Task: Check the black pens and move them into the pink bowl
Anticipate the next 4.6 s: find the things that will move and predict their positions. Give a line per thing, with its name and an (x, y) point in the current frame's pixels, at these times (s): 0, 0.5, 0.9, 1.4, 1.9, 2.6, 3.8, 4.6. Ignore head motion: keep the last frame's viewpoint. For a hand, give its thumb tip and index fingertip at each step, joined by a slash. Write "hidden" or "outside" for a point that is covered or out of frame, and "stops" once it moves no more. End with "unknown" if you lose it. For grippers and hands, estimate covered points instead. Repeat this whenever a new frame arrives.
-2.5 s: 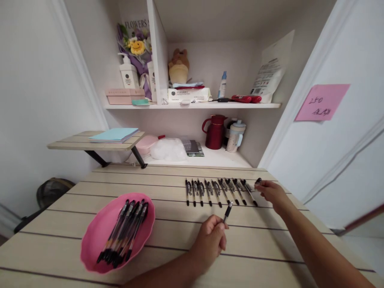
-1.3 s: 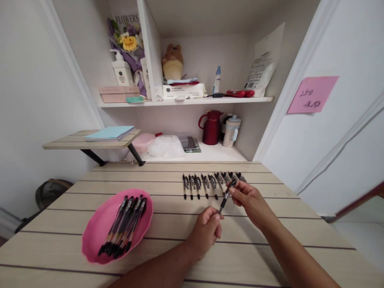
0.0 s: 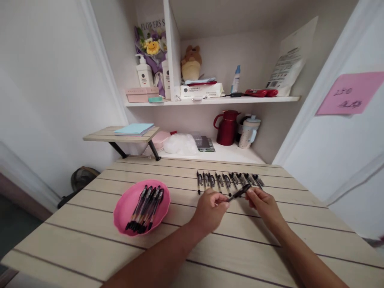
black gel pen: (236, 195) (138, 202) (137, 199) (136, 204) stops
black gel pen: (259, 184) (259, 184) (259, 184) (261, 177) (226, 197) (232, 201) (243, 198) (246, 198)
black pen cap: (245, 189) (142, 191) stops
left hand: (228, 203)/(228, 203) (133, 205)/(133, 209) (138, 200)/(136, 203) (222, 214)/(224, 212) (221, 191)/(222, 197) (228, 198)/(231, 205) (235, 208)/(237, 213) (238, 209)/(239, 214)
right hand: (247, 190)/(244, 194) (252, 191)/(252, 195) (278, 190)/(276, 192) (260, 187)/(259, 191) (258, 184)/(259, 184) (269, 188)/(269, 183) (249, 186)/(249, 181) (249, 188)/(245, 188)

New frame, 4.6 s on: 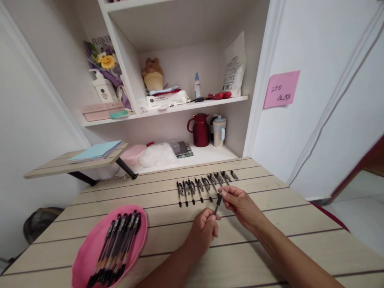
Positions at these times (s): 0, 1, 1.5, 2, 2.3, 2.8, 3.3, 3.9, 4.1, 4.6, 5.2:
black pen cap: (234, 175) (234, 175) (234, 175) (234, 175) (234, 175) (234, 175) (236, 175) (226, 178) (221, 184) (216, 193) (221, 193)
left hand: (217, 217)/(219, 221) (216, 218)/(219, 222) (216, 217)/(219, 221) (216, 217)/(220, 222) (216, 218)/(220, 222) (213, 213)/(216, 219) (212, 212)/(215, 219) (213, 213)/(216, 220) (214, 213)/(216, 220) (213, 214)/(216, 220) (210, 214)/(212, 213)
right hand: (221, 193)/(219, 192) (223, 196)/(219, 195) (223, 196)/(222, 196) (224, 196)/(220, 194) (223, 196)/(222, 196) (230, 177)/(230, 179) (236, 177)/(237, 177) (224, 182)/(224, 181) (220, 188)/(222, 188) (214, 198)/(218, 200) (226, 186)/(222, 193)

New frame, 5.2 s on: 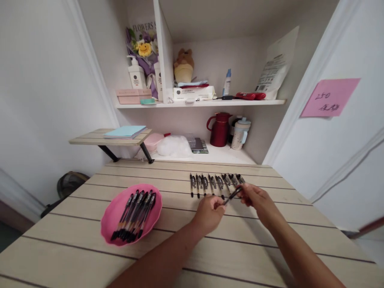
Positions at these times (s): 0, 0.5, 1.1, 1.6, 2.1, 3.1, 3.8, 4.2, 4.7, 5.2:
black gel pen: (230, 198) (132, 197) (143, 203) hidden hidden hidden hidden hidden hidden hidden
black gel pen: (241, 180) (241, 180) (241, 180) (244, 187) (213, 192) (214, 202) (222, 196) stops
black pen cap: (238, 190) (135, 186) (147, 203) hidden hidden hidden hidden hidden hidden hidden
left hand: (223, 207)/(225, 207) (130, 202)/(134, 201) (146, 206)/(149, 201) (225, 230)/(229, 231) (212, 194)/(213, 193) (216, 199)/(219, 205) (218, 205)/(221, 211) stops
right hand: (244, 185)/(238, 191) (262, 194)/(258, 198) (254, 196)/(254, 198) (246, 194)/(248, 197) (220, 202)/(222, 206) (252, 188)/(251, 184) (230, 182)/(229, 182) (227, 186)/(228, 188) (228, 186)/(224, 185) (228, 186)/(226, 187)

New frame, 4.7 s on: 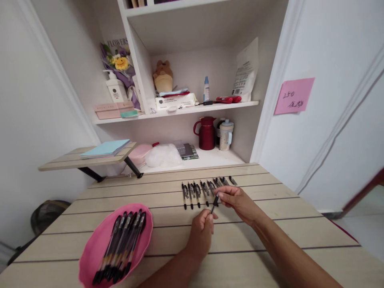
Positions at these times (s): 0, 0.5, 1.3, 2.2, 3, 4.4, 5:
black pen cap: (233, 180) (233, 180) (233, 180) (233, 180) (233, 180) (221, 196) (221, 197)
right hand: (219, 194)/(215, 193) (219, 194)/(217, 196) (220, 195)/(217, 195) (219, 196)/(218, 195) (234, 177)/(236, 177) (220, 199)/(220, 200) (221, 198)/(219, 201)

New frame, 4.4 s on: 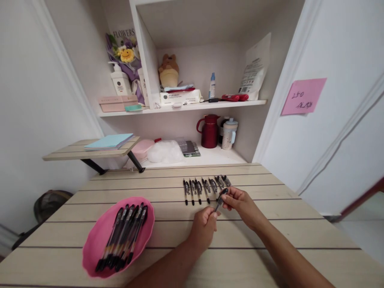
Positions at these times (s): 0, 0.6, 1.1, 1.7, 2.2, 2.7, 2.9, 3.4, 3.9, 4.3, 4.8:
black gel pen: (218, 205) (218, 206) (194, 192) (115, 229) hidden hidden hidden hidden hidden hidden hidden
black gel pen: (227, 182) (227, 182) (227, 182) (227, 182) (234, 204) (232, 191) (213, 210) (204, 200) (220, 199) (228, 199) (232, 198)
black pen cap: (223, 194) (223, 194) (204, 184) (119, 218) hidden hidden hidden hidden hidden hidden hidden
left hand: (216, 214)/(221, 217) (216, 215)/(220, 215) (185, 205)/(191, 201) (114, 238)/(118, 231) (162, 227)/(166, 222) (220, 209)/(219, 206) (210, 197)/(211, 198) (211, 201)/(213, 205) (217, 210)/(222, 215) stops
right hand: (222, 196)/(223, 197) (224, 195)/(221, 198) (243, 189)/(240, 195) (241, 193)/(239, 196) (229, 195)/(235, 199) (230, 193)/(231, 198) (216, 206)/(218, 210) (237, 186)/(236, 186) (235, 180)/(233, 181) (234, 182)/(231, 184) (230, 185)/(229, 187)

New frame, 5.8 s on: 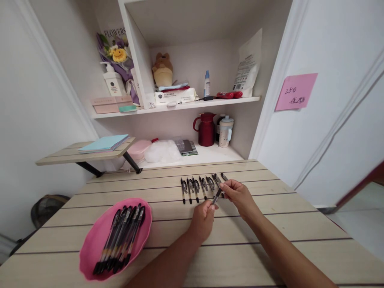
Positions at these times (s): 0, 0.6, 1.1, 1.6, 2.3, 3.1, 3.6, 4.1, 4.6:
right hand: (220, 184)/(223, 190) (222, 186)/(219, 187) (222, 188)/(221, 188) (223, 187)/(220, 187) (221, 190)/(222, 190) (222, 189)/(222, 191) (225, 186)/(224, 186) (224, 178)/(225, 176) (229, 176)/(225, 173)

